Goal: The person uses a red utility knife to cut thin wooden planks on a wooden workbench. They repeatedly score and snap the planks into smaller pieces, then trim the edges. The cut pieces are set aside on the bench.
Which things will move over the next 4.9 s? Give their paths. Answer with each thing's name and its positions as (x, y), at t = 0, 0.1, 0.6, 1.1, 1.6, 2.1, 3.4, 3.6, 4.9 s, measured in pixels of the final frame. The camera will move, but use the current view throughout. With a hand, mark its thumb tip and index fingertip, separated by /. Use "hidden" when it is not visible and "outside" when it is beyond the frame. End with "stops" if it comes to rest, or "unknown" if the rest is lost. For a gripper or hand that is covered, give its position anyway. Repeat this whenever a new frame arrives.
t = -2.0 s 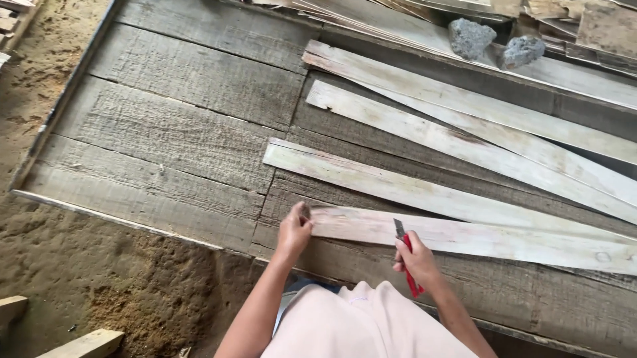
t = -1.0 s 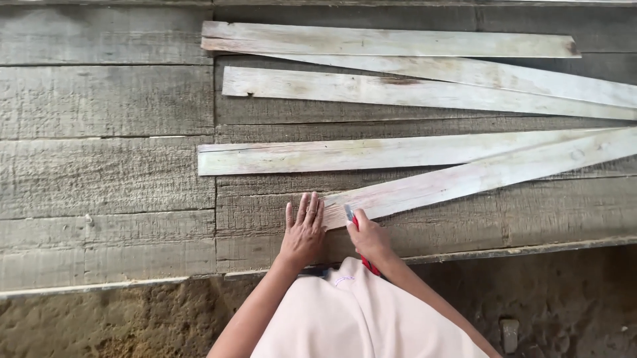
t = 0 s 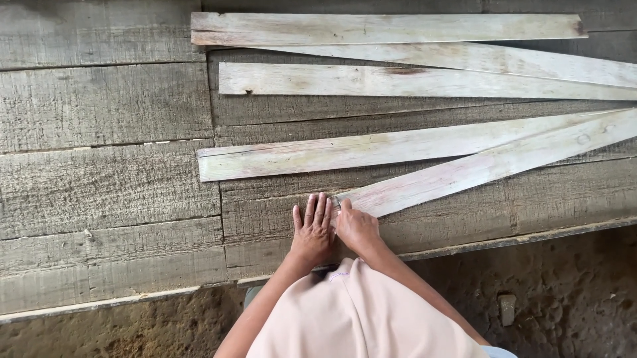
red utility knife: (339, 206) (339, 205) (338, 207) (342, 215) (345, 226) hidden (355, 234) (356, 243) (365, 223)
right hand: (342, 215)/(346, 213) (343, 215)/(346, 213) (341, 219)/(346, 217) (345, 227)/(349, 225) (347, 236)/(351, 232) (351, 247)/(354, 243) (341, 215)/(346, 213) (345, 225)/(349, 222) (360, 218)/(360, 214)

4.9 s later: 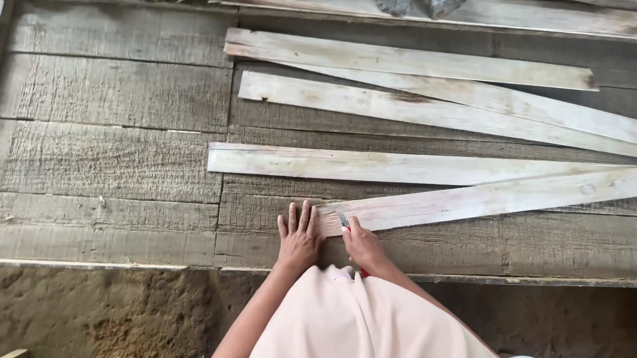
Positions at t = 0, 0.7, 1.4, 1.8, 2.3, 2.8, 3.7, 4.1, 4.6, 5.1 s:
red utility knife: (350, 235) (325, 232) hidden hidden (332, 245) (330, 237) (331, 242) hidden hidden hidden
right hand: (346, 229)/(348, 227) (331, 224)/(336, 222) (332, 239)/(337, 238) (334, 255)/(342, 250) (334, 231)/(341, 232) (330, 224)/(336, 223) (328, 222)/(334, 221) (331, 234)/(334, 233) (335, 251)/(339, 246) (337, 255)/(343, 255)

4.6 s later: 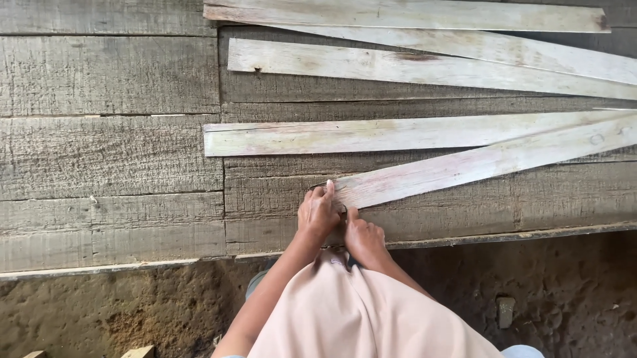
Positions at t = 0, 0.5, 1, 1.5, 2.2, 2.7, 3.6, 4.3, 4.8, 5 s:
red utility knife: hidden hidden (355, 219) (360, 226) hidden hidden (373, 178) (373, 178) (373, 178) (350, 165)
pinkish thin wooden plank: (539, 150) (539, 150) (539, 150) (539, 150) (539, 150) (539, 150) (535, 164) (548, 177) (528, 176) (502, 172)
left hand: (338, 212)/(330, 185) (336, 213)/(330, 184) (333, 212)/(331, 184) (332, 213)/(332, 183) (335, 214)/(330, 185) (334, 213)/(330, 183) (318, 185)/(305, 183) (322, 190)/(313, 191) (263, 204)/(258, 199) (245, 207)/(228, 200)
right hand: (351, 225)/(353, 219) (352, 229)/(359, 228) (342, 197)/(347, 195) (342, 193)/(345, 193) (353, 218)/(351, 213) (352, 227)/(358, 224) (367, 215)/(356, 178) (378, 196)/(373, 166) (344, 191)/(342, 171) (355, 165)/(354, 151)

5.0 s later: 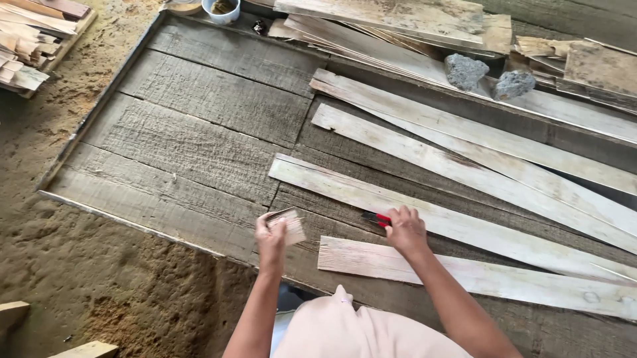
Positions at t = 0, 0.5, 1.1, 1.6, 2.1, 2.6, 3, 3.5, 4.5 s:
red utility knife: (384, 220) (367, 223) (320, 254) (364, 241) (392, 196) stops
pinkish thin wooden plank: (523, 283) (523, 283) (509, 268) (502, 267) (510, 275) (385, 247) (295, 234) (243, 235) (219, 235)
small square wood offcut: (287, 228) (308, 198) stops
left hand: (287, 221)/(276, 212) (338, 295)/(341, 290) (366, 277)/(349, 271) (332, 224)/(331, 226) (332, 275)/(335, 240) (279, 230)/(288, 205) (206, 228)/(205, 195) (237, 241)/(238, 222) (204, 214)/(201, 208)
right hand: (386, 230)/(389, 218) (367, 237)/(377, 230) (320, 285)/(330, 275) (361, 256)/(364, 238) (423, 285)/(412, 248) (322, 240)/(323, 209) (326, 253)/(317, 229) (327, 276)/(323, 238) (325, 266)/(326, 251)

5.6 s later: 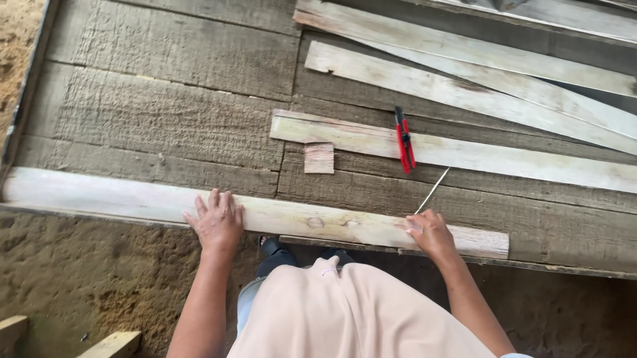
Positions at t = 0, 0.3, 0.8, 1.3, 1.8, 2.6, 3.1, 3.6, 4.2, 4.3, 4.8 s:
red utility knife: (404, 141) (404, 141) (404, 141) (404, 141) (394, 143) (458, 158) (528, 186) (610, 227) outside outside outside
pinkish thin wooden plank: (259, 216) (265, 217) (352, 224) stops
yellowish cracked wooden plank: (468, 156) (468, 156) (468, 156) (468, 156) (481, 152) (524, 154) (573, 169) (585, 209) outside outside outside
small square wood offcut: (318, 158) (318, 158) (318, 158) (325, 184) (330, 186) (367, 181) (376, 172) stops
thin wood sliver: (432, 190) (431, 193) (404, 181) (375, 167) (381, 163) stops
left hand: (240, 209)/(229, 195) (263, 218)/(259, 196) (308, 220)/(294, 202) (307, 220)/(293, 201) (336, 196)/(326, 169) (374, 189)/(369, 166) (438, 173)/(447, 177) (414, 207)/(422, 203) (463, 253)/(472, 265) (481, 255)/(487, 269) (571, 250)/(570, 256)
right hand: (410, 233)/(407, 221) (425, 206)/(421, 199) (382, 157)/(376, 158) (333, 193)/(336, 172) (407, 158)/(407, 146) (465, 173)/(469, 132) (535, 184)/(537, 163) (586, 219)/(589, 219) outside outside outside

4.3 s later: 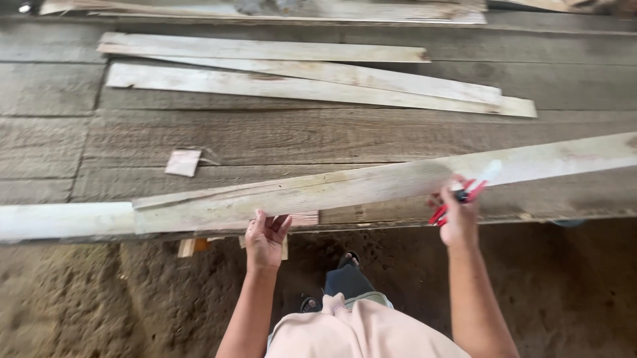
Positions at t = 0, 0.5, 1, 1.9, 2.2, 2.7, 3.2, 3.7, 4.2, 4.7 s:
red utility knife: (459, 197) (493, 193) (485, 172) (484, 189) (512, 189) (524, 185) (529, 186) (533, 188) stops
yellowish cracked wooden plank: (398, 180) (495, 189) (518, 169) (565, 185) (604, 183) (608, 181) (611, 185) (612, 185) (616, 183) (610, 186)
left hand: (259, 212)/(264, 224) (379, 199)/(382, 206) (407, 190)/(410, 196) (345, 206)/(337, 200) (394, 211)/(390, 207) (415, 206)/(404, 201) (411, 209)/(403, 201) (406, 212)/(401, 202) (411, 213)/(408, 202) (426, 215)/(429, 199)
right hand: (442, 185)/(455, 178) (482, 199)/(485, 193) (485, 182)/(478, 167) (485, 197)/(479, 184) (512, 200)/(507, 188) (529, 197)/(520, 186) (532, 198)/(525, 187) stops

